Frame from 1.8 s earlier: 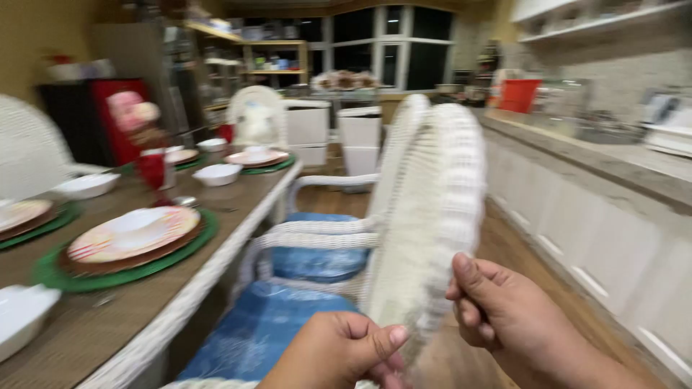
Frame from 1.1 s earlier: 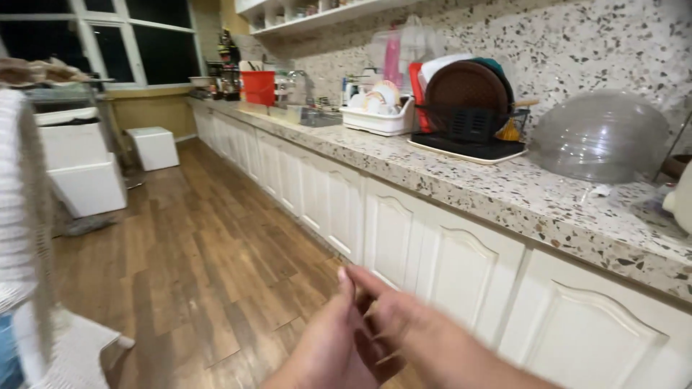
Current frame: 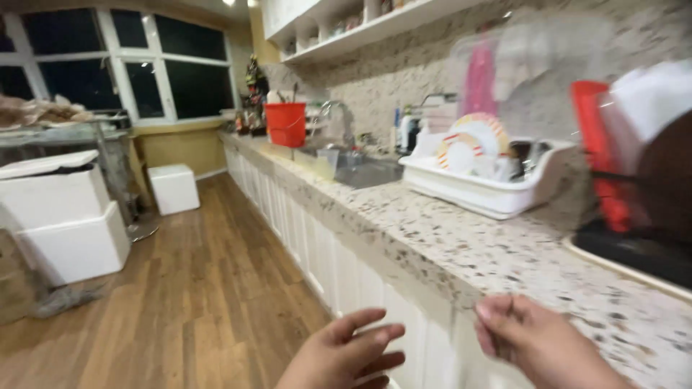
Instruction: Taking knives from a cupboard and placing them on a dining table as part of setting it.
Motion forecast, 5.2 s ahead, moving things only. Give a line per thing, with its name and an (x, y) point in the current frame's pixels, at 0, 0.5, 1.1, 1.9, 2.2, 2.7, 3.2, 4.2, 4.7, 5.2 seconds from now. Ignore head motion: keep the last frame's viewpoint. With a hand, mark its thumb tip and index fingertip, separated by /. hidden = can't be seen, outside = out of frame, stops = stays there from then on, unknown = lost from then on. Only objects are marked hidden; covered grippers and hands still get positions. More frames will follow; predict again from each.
left hand: (384, 319)/(381, 311) (374, 270)/(381, 271) (386, 230)/(398, 231) (349, 190)/(364, 189) (285, 192)/(294, 190) (156, 184)/(153, 184) outside outside outside outside
right hand: (483, 305)/(480, 316) (457, 279)/(463, 303) (468, 247)/(468, 255) (389, 202)/(385, 208) (314, 193)/(311, 200) (188, 198)/(176, 199) (28, 204)/(10, 208) outside outside outside

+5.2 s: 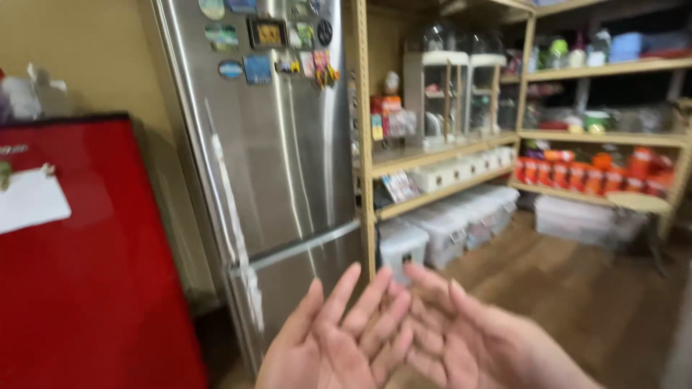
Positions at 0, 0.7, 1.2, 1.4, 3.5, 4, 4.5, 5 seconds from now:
left hand: (312, 285)/(363, 258) (422, 206)/(448, 195) (474, 187)/(490, 183) (480, 178)/(494, 173) (471, 108)/(465, 111) (439, 172)/(440, 175) (423, 172)/(410, 167) (406, 179)/(400, 179)
right hand: (458, 287)/(401, 274) (504, 204)/(469, 198) (519, 188)/(499, 185) (523, 176)/(504, 174) (467, 147)/(457, 147) (456, 158)/(454, 161) (422, 160)/(417, 158) (404, 154)/(406, 147)

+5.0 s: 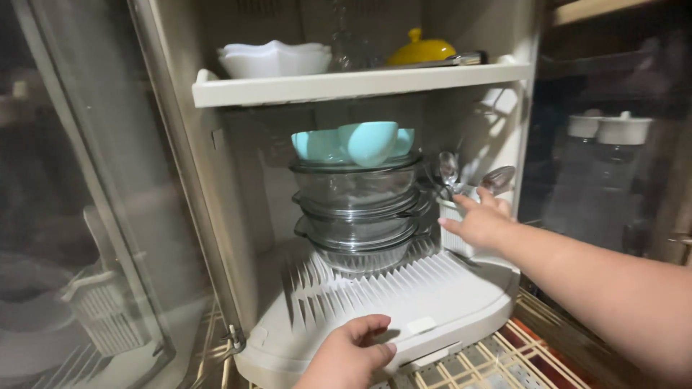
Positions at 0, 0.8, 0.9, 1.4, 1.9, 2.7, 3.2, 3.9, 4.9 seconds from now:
small metal spoon: (449, 176) (459, 189) (462, 193) (419, 293) (412, 303) (396, 286) (456, 188) (454, 195) (436, 187)
left hand: (393, 351)/(387, 326) (404, 328)/(401, 313) (403, 327)/(399, 310) (416, 311)/(426, 316) (411, 311)/(420, 315) (397, 305)/(409, 307) (387, 308)/(396, 300) (375, 311)/(385, 300) (354, 279)/(389, 292)
right hand: (440, 225)/(456, 198) (461, 219)/(462, 201) (466, 211)/(468, 183) (432, 283)/(412, 245) (451, 214)/(468, 184) (410, 250)/(399, 243) (468, 178)/(468, 172) (461, 211)/(463, 201) (386, 344)/(373, 321)

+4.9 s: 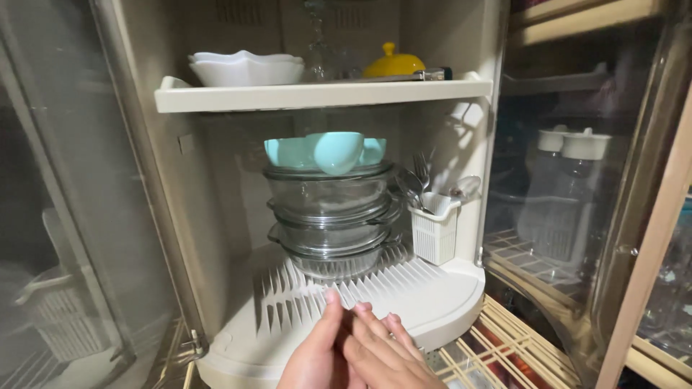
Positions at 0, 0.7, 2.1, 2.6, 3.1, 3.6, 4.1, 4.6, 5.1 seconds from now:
clear left-hinged cupboard door with tan handle: (73, 205) (73, 205) (73, 205) (204, 170) (347, 161) (345, 159) (301, 151) (332, 144) (333, 139)
clear right-hinged cupboard door with tan handle: (578, 184) (578, 184) (578, 184) (578, 184) (578, 184) (619, 126) (509, 139) (471, 138) (465, 133)
left hand: (328, 293)/(364, 310) (356, 317)/(369, 328) (192, 387)/(180, 310) (216, 329)/(152, 292) (390, 328)/(369, 281) (408, 302)/(389, 281) (386, 255)/(373, 259) (419, 236)/(404, 242) (423, 224)/(411, 232)
right hand: (360, 366)/(349, 339) (351, 375)/(332, 324) outside/(407, 336) outside (515, 367)/(480, 305) (656, 243)/(674, 215) (535, 213)/(528, 202) (447, 215)/(439, 214) (440, 220)/(427, 205)

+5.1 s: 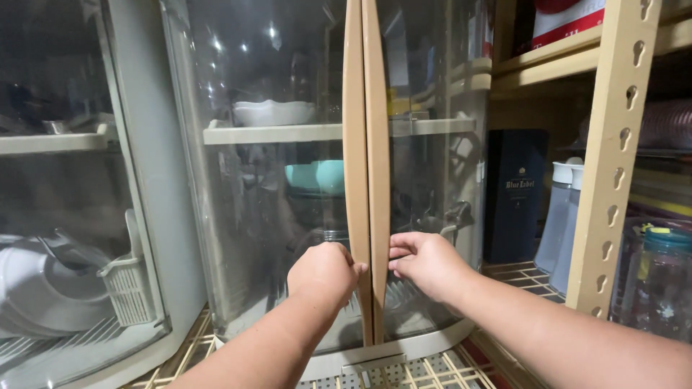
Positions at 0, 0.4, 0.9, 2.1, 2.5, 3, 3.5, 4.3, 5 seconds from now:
clear left-hinged cupboard door with tan handle: (279, 173) (279, 176) (280, 176) (375, 195) stops
clear right-hinged cupboard door with tan handle: (67, 184) (67, 184) (67, 184) (67, 184) (286, 203) (258, 203) (289, 203) (400, 192) (413, 194)
left hand: (365, 269)/(353, 277) (367, 276)/(349, 276) (371, 260)/(382, 207) outside outside outside outside outside outside
right hand: (393, 264)/(381, 246) (383, 269)/(375, 244) (383, 273)/(390, 202) (185, 382)/(203, 306) (197, 310)/(221, 254) (183, 300)/(216, 267) (322, 282)/(327, 287) (469, 298)/(460, 312) unknown

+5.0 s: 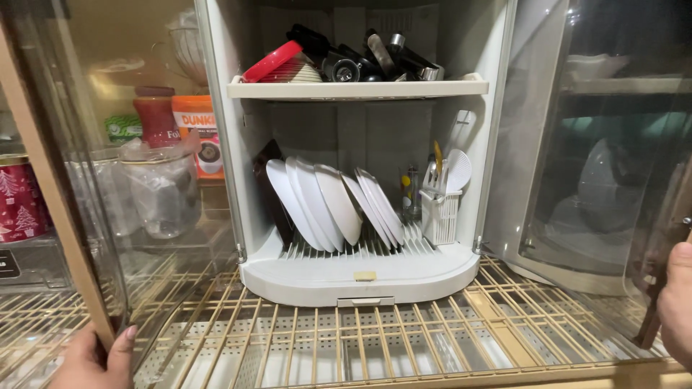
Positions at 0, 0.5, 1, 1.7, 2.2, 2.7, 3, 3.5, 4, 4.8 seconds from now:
clear left-hinged cupboard door with tan handle: (128, 168) (127, 170) (146, 174) (139, 175) (104, 190) (134, 156) stops
clear right-hinged cupboard door with tan handle: (589, 161) (589, 163) (585, 165) (609, 176) (568, 166) (521, 154) stops
left hand: (130, 331)/(120, 321) (133, 328)/(123, 316) (157, 339)/(143, 326) (154, 343)/(138, 331) (111, 352)/(96, 342) (204, 251)/(177, 191) (242, 256)/(244, 205) (295, 239)/(301, 221) (327, 142)/(325, 95) (321, 129)/(322, 74)

